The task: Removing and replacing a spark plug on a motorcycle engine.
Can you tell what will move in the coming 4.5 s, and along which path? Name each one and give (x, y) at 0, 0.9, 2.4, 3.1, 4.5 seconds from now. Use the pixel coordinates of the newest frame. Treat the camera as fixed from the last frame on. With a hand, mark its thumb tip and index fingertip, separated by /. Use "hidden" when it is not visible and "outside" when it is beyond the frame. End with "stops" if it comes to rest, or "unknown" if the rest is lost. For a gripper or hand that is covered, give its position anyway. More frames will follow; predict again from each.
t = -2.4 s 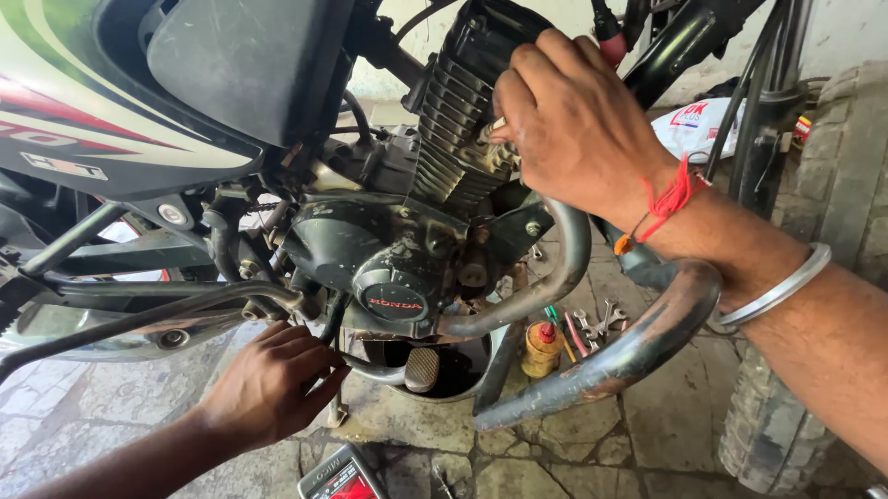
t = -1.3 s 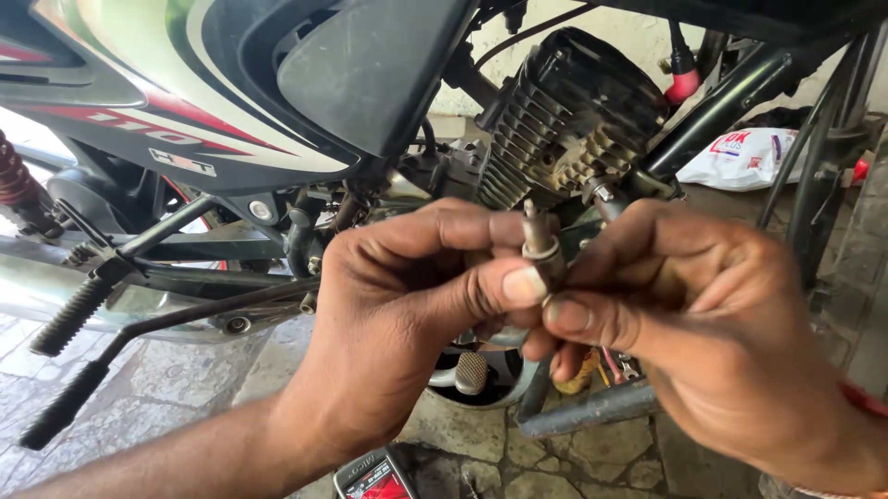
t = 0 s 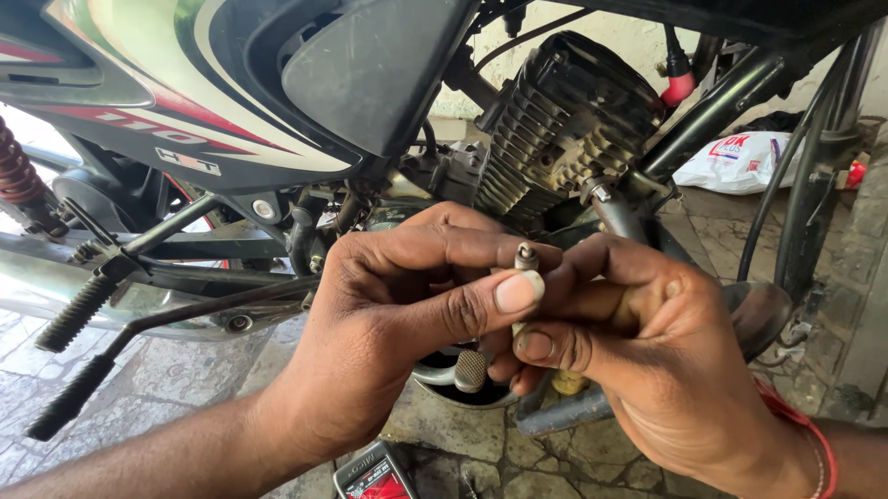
spark plug: (526, 269) (530, 276) hidden (317, 358) (335, 349)
thin metal blade: (469, 487) (469, 487) (469, 487) (469, 487) (364, 326)
left hand: (506, 283)/(533, 275) (510, 286)/(537, 272) (280, 273)/(303, 266) (314, 355)/(316, 346) (323, 359)/(322, 347)
right hand: (542, 333)/(535, 301) (539, 342)/(555, 298) outside/(416, 484) (470, 482)/(484, 468) (369, 341)/(374, 325)

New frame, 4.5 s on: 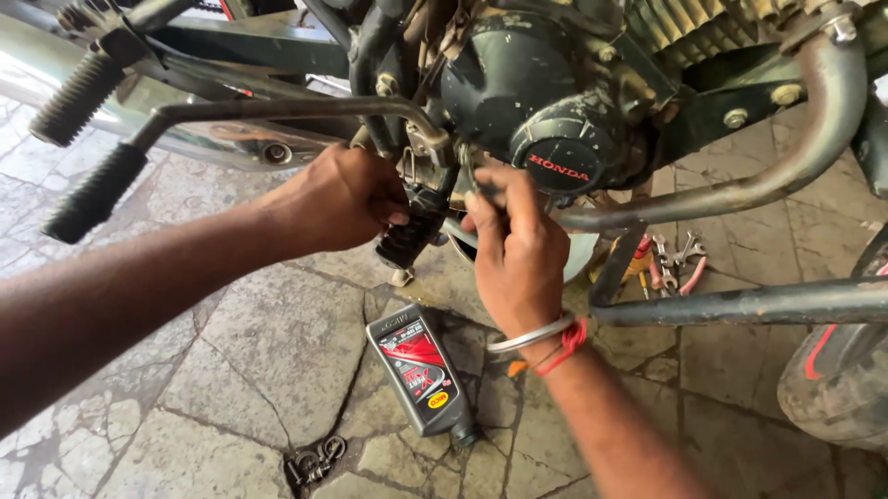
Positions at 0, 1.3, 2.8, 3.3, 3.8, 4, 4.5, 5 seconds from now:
thin metal blade: (470, 175) (440, 210) (433, 202) (442, 215) (441, 217) (432, 233) (437, 232) (440, 222)
left hand: (400, 216)/(398, 205) (401, 216)/(369, 207) (411, 205)/(374, 224) (412, 199)/(375, 217) (411, 196)/(378, 219) (409, 195)/(377, 220) (408, 196)/(379, 225) (404, 206)/(369, 211)
right hand: (474, 193)/(481, 176) (471, 244)/(454, 203) (458, 235)/(439, 203) (463, 257)/(447, 228) (459, 262)/(443, 223) (444, 286)/(431, 247) (452, 276)/(441, 256) (446, 266)/(438, 233)

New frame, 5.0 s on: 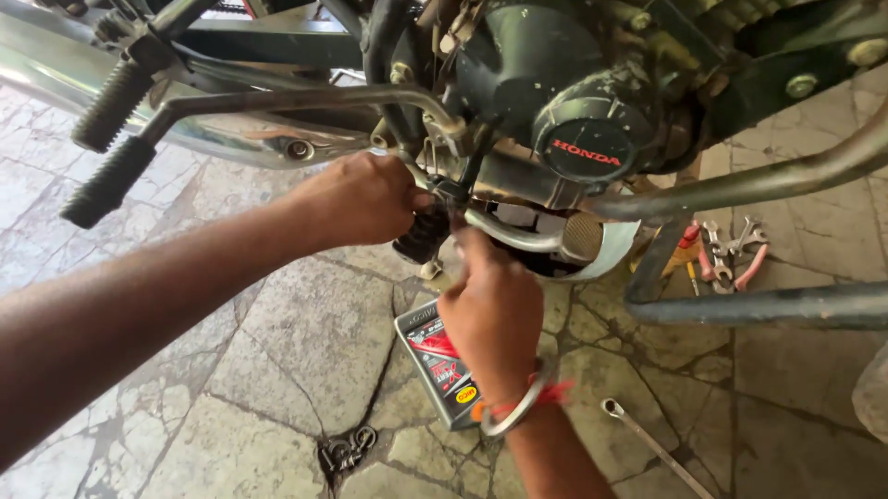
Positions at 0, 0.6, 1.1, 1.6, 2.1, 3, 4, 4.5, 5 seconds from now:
spark plug: (438, 195) (433, 207) (435, 211) (431, 211) (421, 208) (426, 192) (429, 199) (472, 199) (492, 214)
thin metal blade: (457, 222) (461, 234) (456, 227) (443, 257) (437, 254) (447, 200) (476, 221) (497, 228) (515, 239)
left hand: (424, 203)/(389, 208) (408, 223)/(397, 213) (417, 232)/(387, 222) (406, 232)/(389, 219) (413, 215)/(391, 215) (411, 193)/(388, 213) (392, 206)/(400, 210) (444, 212)/(454, 183) (458, 227)/(467, 199)
right hand: (465, 267)/(457, 232) (482, 270)/(468, 246) (468, 271)/(461, 241) (460, 282)/(449, 261) (457, 282)/(441, 258) (465, 246)/(455, 203) (483, 232)/(476, 220) (514, 234)/(503, 228) (545, 242)/(530, 229)

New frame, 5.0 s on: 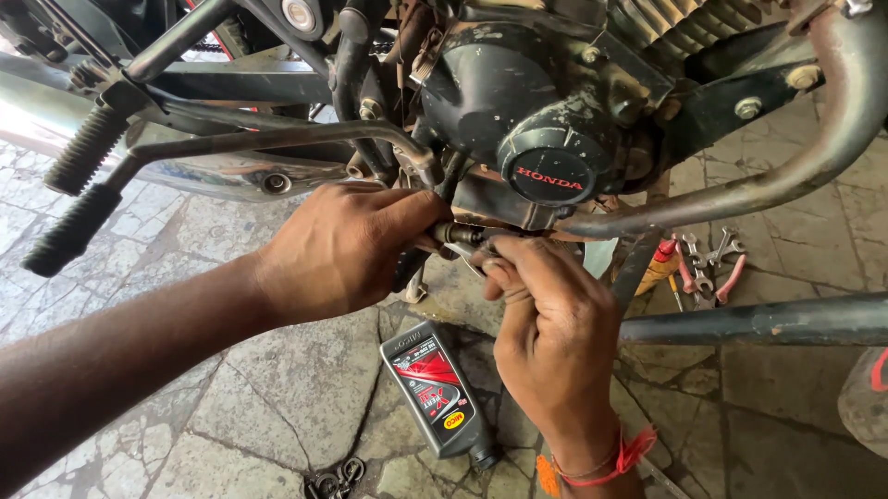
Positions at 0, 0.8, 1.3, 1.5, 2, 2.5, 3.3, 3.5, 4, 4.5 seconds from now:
spark plug: (458, 234) (482, 248) (486, 227) (484, 233) (485, 237) (490, 238) (457, 259) stops
thin metal blade: (479, 258) (514, 245) (509, 251) (519, 249) (519, 250) (502, 263) (480, 275) (471, 279) (469, 279) (478, 275)
left hand: (426, 248)/(433, 221) (467, 267)/(450, 279) (429, 244)/(453, 227) (428, 251)/(452, 231) (433, 255)/(448, 244) (441, 223)/(431, 223) (384, 257)/(401, 260) (378, 254)/(398, 260) (387, 277)/(403, 273) (401, 268)/(417, 269)
right hand: (507, 260)/(492, 247) (564, 268)/(529, 230) (558, 273)/(525, 242) (576, 271)/(542, 226) (571, 274)/(538, 232) (519, 247)/(509, 251) (498, 261)/(481, 269) (483, 271)/(471, 288) (485, 275)/(472, 284) (500, 277)/(481, 273)

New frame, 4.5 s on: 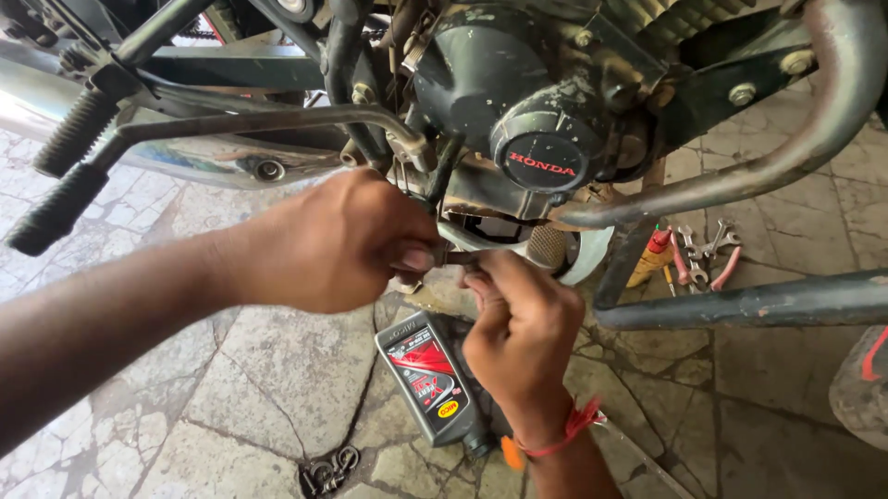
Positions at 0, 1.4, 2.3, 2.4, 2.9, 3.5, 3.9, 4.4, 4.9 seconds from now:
spark plug: (448, 256) (458, 218) (465, 226) (465, 228) (468, 233) (449, 252) (451, 252) (443, 261) (458, 251)
thin metal blade: (470, 266) (495, 231) (505, 238) (505, 238) (490, 245) (469, 259) (469, 260) (464, 268) (483, 264)
left hand: (393, 259)/(410, 260) (441, 230)/(443, 222) (439, 243)/(438, 219) (428, 229)/(436, 217) (410, 241)/(428, 223) (408, 255)/(403, 255) (399, 262)/(398, 246) (407, 277)/(414, 267) (410, 261)/(415, 252)
right hand: (493, 268)/(473, 264) (494, 244)/(512, 214) (505, 241)/(519, 233) (505, 242)/(519, 234) (508, 244)/(506, 239) (490, 260)/(483, 257) (486, 262)/(475, 257) (496, 273)/(479, 267) (504, 262)/(492, 260)

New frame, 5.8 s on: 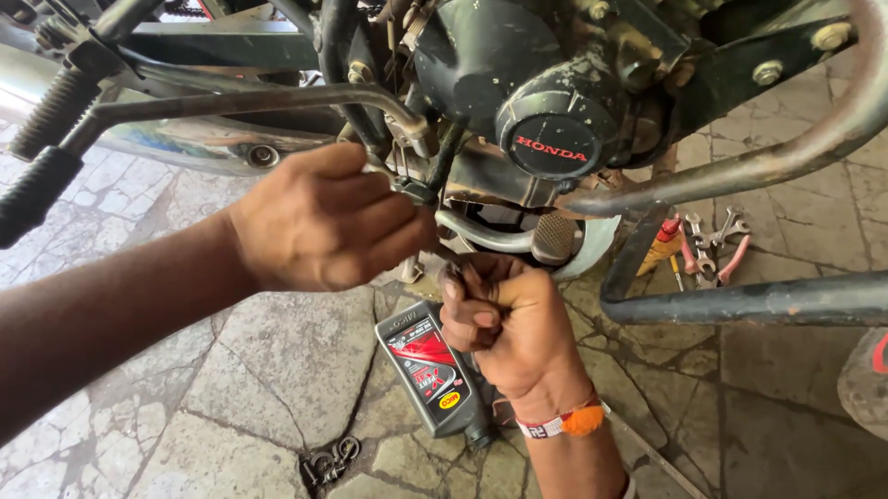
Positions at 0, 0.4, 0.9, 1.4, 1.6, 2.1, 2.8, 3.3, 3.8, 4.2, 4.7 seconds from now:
spark plug: (441, 249) (378, 153) (388, 183) (360, 150) (361, 146) (352, 154) (336, 155) (320, 153) (340, 177) (381, 212) (384, 204)
thin metal blade: (459, 273) (470, 240) (450, 210) (409, 218) (415, 212) (427, 199) hidden hidden (451, 176) (415, 225) (405, 212)
left hand: (405, 231)/(415, 217) (353, 169)/(363, 182) (364, 186)/(355, 201) (342, 155)/(328, 177) (340, 158)/(330, 171) (340, 164)/(325, 177) (319, 158)/(307, 179) (302, 158)/(289, 175) (323, 177)/(307, 195) (367, 203)/(338, 227) (371, 220)/(344, 210)
right hand: (474, 270)/(474, 294) (486, 239)/(479, 234) (464, 231)/(458, 213) (432, 234)/(414, 233) (488, 209)/(485, 209) (449, 223)/(426, 191) (457, 199)/(449, 211) (469, 209)/(441, 203) (457, 182)/(435, 185) (429, 238)/(412, 223) (431, 265)/(418, 230)

